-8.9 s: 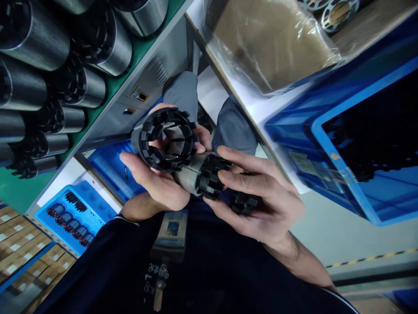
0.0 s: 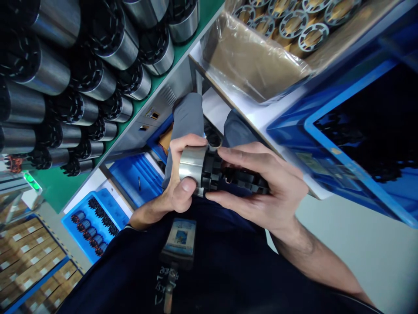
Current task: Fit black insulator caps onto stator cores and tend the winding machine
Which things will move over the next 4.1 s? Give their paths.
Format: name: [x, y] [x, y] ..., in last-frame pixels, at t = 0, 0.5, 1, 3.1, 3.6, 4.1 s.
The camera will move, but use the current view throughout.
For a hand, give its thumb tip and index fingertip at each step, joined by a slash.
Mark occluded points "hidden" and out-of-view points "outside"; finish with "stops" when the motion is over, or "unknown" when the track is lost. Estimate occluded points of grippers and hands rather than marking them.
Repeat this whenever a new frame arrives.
second pair of steel stator cores: [193, 170] [192, 164] [190, 158] [193, 180] [210, 179] [220, 178]
second bunch of black insulator caps: [236, 178] [237, 183] [241, 185] hidden hidden hidden
right hand: [200, 191]/[217, 149] [198, 200]/[219, 153] [215, 185]/[228, 165] [192, 204]/[199, 175] [352, 135]/[367, 119] [340, 123]/[361, 110]

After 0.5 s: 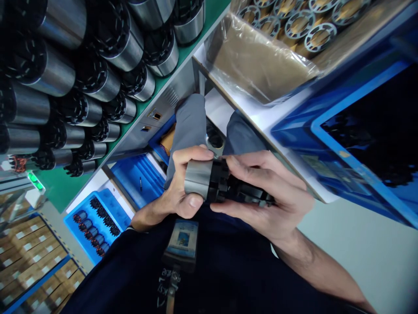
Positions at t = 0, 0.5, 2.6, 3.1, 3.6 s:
second pair of steel stator cores: [196, 167] [194, 161] [197, 182] [213, 181] [222, 180]
right hand: [201, 203]/[226, 156] [220, 188]/[233, 168] [194, 207]/[201, 177] [359, 137]/[375, 122] [347, 125]/[368, 112]

